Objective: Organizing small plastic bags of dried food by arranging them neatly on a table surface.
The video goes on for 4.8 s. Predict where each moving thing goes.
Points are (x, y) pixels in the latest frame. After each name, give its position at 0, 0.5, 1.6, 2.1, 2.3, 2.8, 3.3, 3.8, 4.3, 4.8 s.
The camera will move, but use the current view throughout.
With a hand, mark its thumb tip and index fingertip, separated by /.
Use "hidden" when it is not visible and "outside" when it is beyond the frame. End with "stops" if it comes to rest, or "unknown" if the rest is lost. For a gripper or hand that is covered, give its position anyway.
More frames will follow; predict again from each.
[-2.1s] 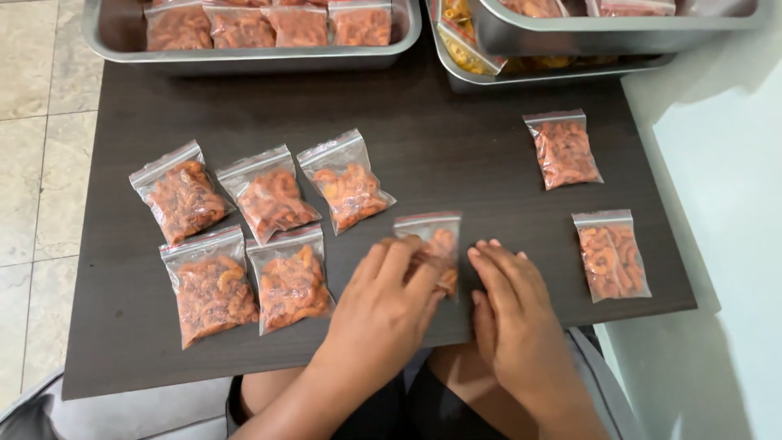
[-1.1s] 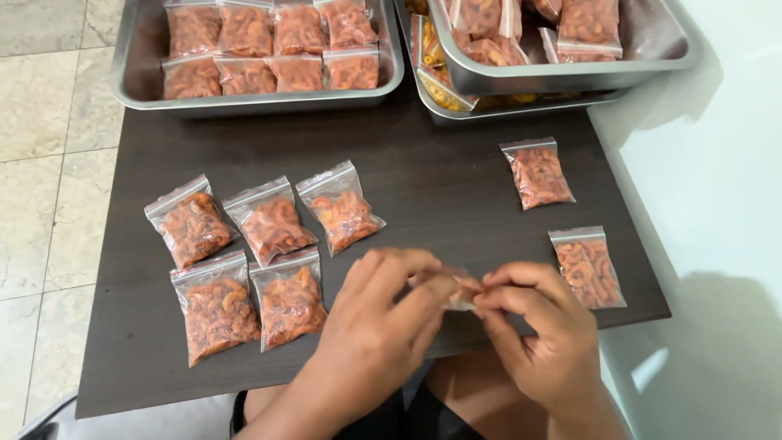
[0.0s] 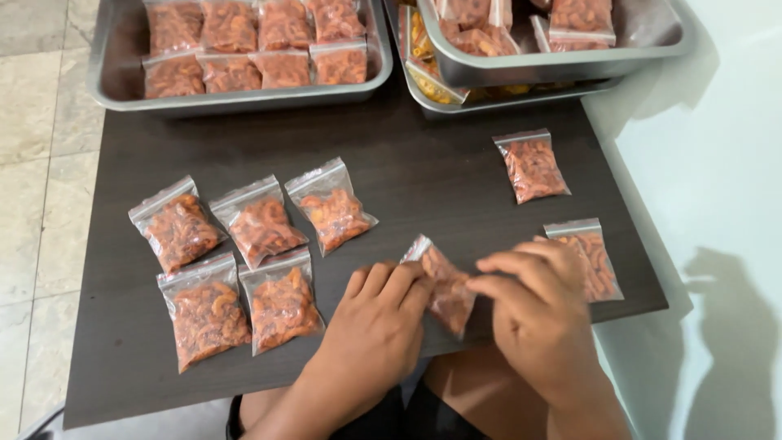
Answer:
zip bag of orange snacks: (441, 285) (437, 268) (445, 293) (453, 302) (450, 303) (440, 288) (453, 294) (486, 198) (460, 169) (460, 169)
zip bag of orange snacks: (331, 208) (331, 208) (331, 208) (331, 208) (331, 208) (331, 208) (331, 208) (351, 209) (398, 266) (428, 298)
left hand: (417, 306)/(428, 280) (415, 315)/(429, 286) (431, 313)/(433, 302) (429, 317)/(429, 310) (428, 316)/(425, 311) (417, 312)/(427, 292) (412, 314)/(426, 275) (411, 293)/(388, 238) (436, 364)/(423, 315) (431, 321)/(396, 274)
right hand: (509, 274)/(473, 285) (459, 292)/(442, 302) (474, 333)/(455, 299) (490, 297)/(488, 271) (482, 294)/(479, 294) (452, 322)/(449, 309) (487, 301)/(485, 298) (450, 265)/(468, 216) (442, 258)/(437, 219) (426, 318)/(433, 273)

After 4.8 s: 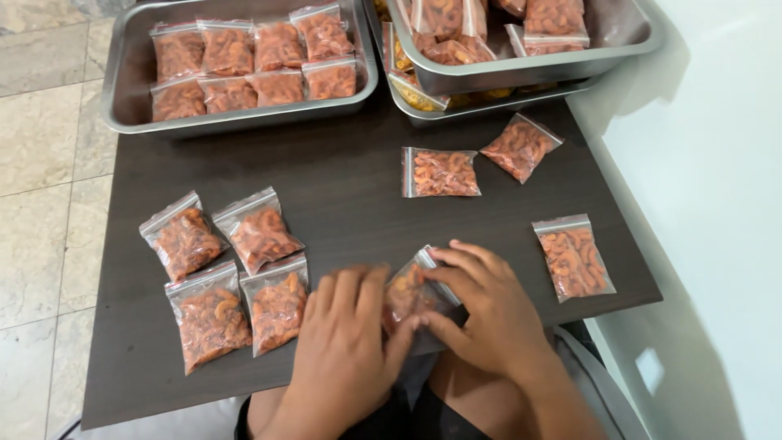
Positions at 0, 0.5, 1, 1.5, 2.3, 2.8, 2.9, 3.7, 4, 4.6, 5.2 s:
zip bag of orange snacks: (415, 293) (439, 300) (435, 305) (445, 292) (453, 298) (453, 306) (456, 307) (445, 263) (468, 242) (465, 247) (472, 252)
zip bag of orange snacks: (275, 306) (275, 306) (275, 306) (275, 306) (275, 306) (275, 306) (275, 306) (275, 306) (294, 288) (336, 287) (339, 285)
left hand: (421, 317)/(387, 273) (430, 325)/(423, 301) (431, 293)/(430, 240) (435, 298)/(439, 270) (440, 300)/(448, 289) (422, 296)/(451, 289) (448, 294)/(451, 286) (336, 271)/(313, 242) (332, 326)/(303, 288) (356, 321)/(341, 291) (360, 311)/(319, 315)
right hand: (420, 315)/(425, 272) (431, 323)/(439, 245) (456, 320)/(449, 270) (452, 301)/(446, 262) (490, 271)/(483, 309) (473, 280)/(473, 297) (475, 278)/(476, 296) (418, 332)/(422, 262) (443, 310)/(477, 230) (495, 255)/(481, 261) (496, 240)/(468, 259)

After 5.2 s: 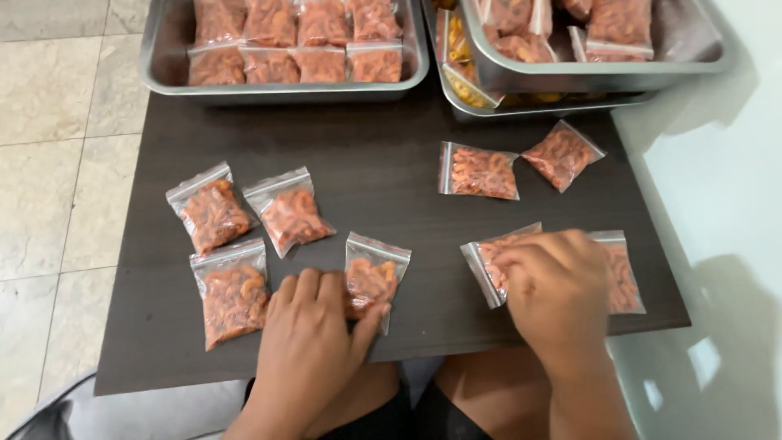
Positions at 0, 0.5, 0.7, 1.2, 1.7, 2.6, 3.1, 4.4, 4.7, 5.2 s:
zip bag of orange snacks: (371, 281) (421, 319) (403, 314) (437, 301) (435, 308) (389, 292) (387, 309) (397, 281) (388, 189) (384, 171)
zip bag of orange snacks: (290, 214) (290, 214) (290, 214) (290, 214) (290, 214) (290, 214) (290, 214) (277, 214) (283, 228) (355, 266)
left hand: (381, 308)/(339, 308) (409, 352)/(399, 258) (392, 316)/(370, 239) (424, 312)/(420, 305) (419, 302)/(420, 296) (332, 269)/(326, 225) (332, 270)/(325, 228) (338, 264)/(325, 228) (344, 288)/(331, 248) (366, 332)/(382, 297)
right hand: (534, 252)/(502, 268) (431, 339)/(439, 270) (414, 345)/(422, 298) (433, 315)/(462, 268) (440, 311)/(450, 300) (364, 346)/(384, 304) (411, 285)/(412, 290) (421, 315)/(398, 288) (386, 246)/(376, 181) (422, 303)/(396, 259)

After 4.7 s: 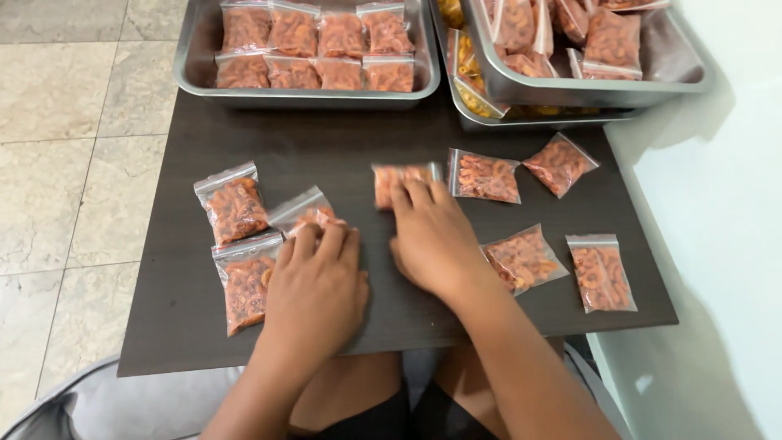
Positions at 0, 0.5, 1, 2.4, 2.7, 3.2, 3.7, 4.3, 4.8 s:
zip bag of orange snacks: (404, 185) (402, 168) stops
zip bag of orange snacks: (307, 218) (376, 250) (396, 270) (384, 265) (384, 264) (385, 266) (384, 266) (383, 260) (387, 253)
zip bag of orange snacks: (246, 284) (246, 284) (246, 284) (246, 284) (246, 284) (246, 284) (246, 284) (246, 284) (270, 264)
left hand: (361, 276)/(351, 238) (387, 312)/(402, 280) (374, 290)/(356, 263) (382, 285)/(366, 249) (395, 294)/(369, 273) (392, 295)/(370, 278) (375, 301)/(374, 290) (375, 318)/(381, 295) (290, 279)/(274, 252)
right hand: (399, 239)/(392, 179) (433, 292)/(410, 250) (438, 294)/(419, 275) (387, 310)/(403, 257) (389, 319)/(405, 272) (379, 339)/(398, 261) (383, 340)/(402, 284) (387, 356)/(402, 282) (353, 355)/(378, 289)

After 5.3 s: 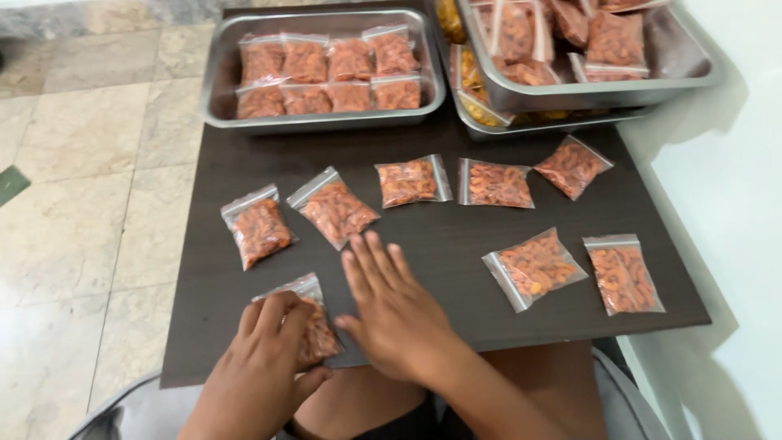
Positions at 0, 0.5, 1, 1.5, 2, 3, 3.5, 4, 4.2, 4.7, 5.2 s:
zip bag of orange snacks: (305, 321) (418, 324) (419, 335) (437, 329) (418, 282) (412, 278) (425, 266) (422, 237) stops
zip bag of orange snacks: (258, 227) (258, 227) (258, 227) (258, 227) (258, 227) (243, 224) (263, 254) (341, 322) (376, 319) (395, 321) (401, 340)
left hand: (325, 377)/(316, 312) (431, 346)/(417, 313) (430, 341)/(411, 286) (432, 335)/(437, 319) (386, 327)/(418, 295) (319, 272)/(305, 220) (270, 291)/(251, 264) (318, 310)/(331, 300) (373, 364)/(373, 295) (394, 342)/(387, 291) (397, 341)/(390, 325)
right hand: (336, 317)/(345, 253) (443, 333)/(453, 295) (523, 302)/(510, 273) (445, 365)/(449, 321) (511, 275)/(474, 250) (395, 339)/(405, 299) (393, 314)/(420, 305) (387, 350)/(392, 272) (385, 335)/(395, 281) (392, 341)/(404, 307) (416, 353)/(421, 341)

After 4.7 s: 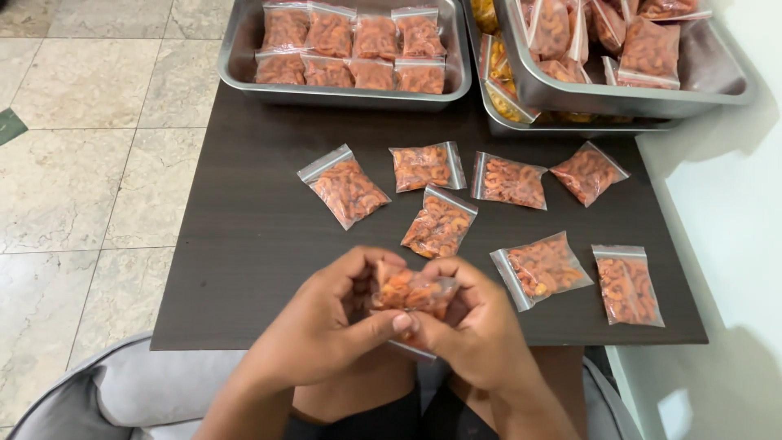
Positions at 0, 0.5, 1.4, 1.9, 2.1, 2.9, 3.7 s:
zip bag of orange snacks: (413, 299) (420, 317) (432, 291) (444, 300) (439, 294) (444, 299) (408, 280)
left hand: (409, 321)/(404, 270) (410, 321)/(404, 304) (417, 297)/(418, 270) (430, 312)/(427, 298) (423, 315)/(430, 291) (420, 312)/(414, 302) (364, 256)/(385, 257)
right hand: (403, 321)/(417, 289) (429, 334)/(435, 324) (445, 310)/(460, 278) (444, 299)/(451, 274) (476, 269)/(497, 258) (445, 311)/(439, 286) (521, 265)/(507, 270)

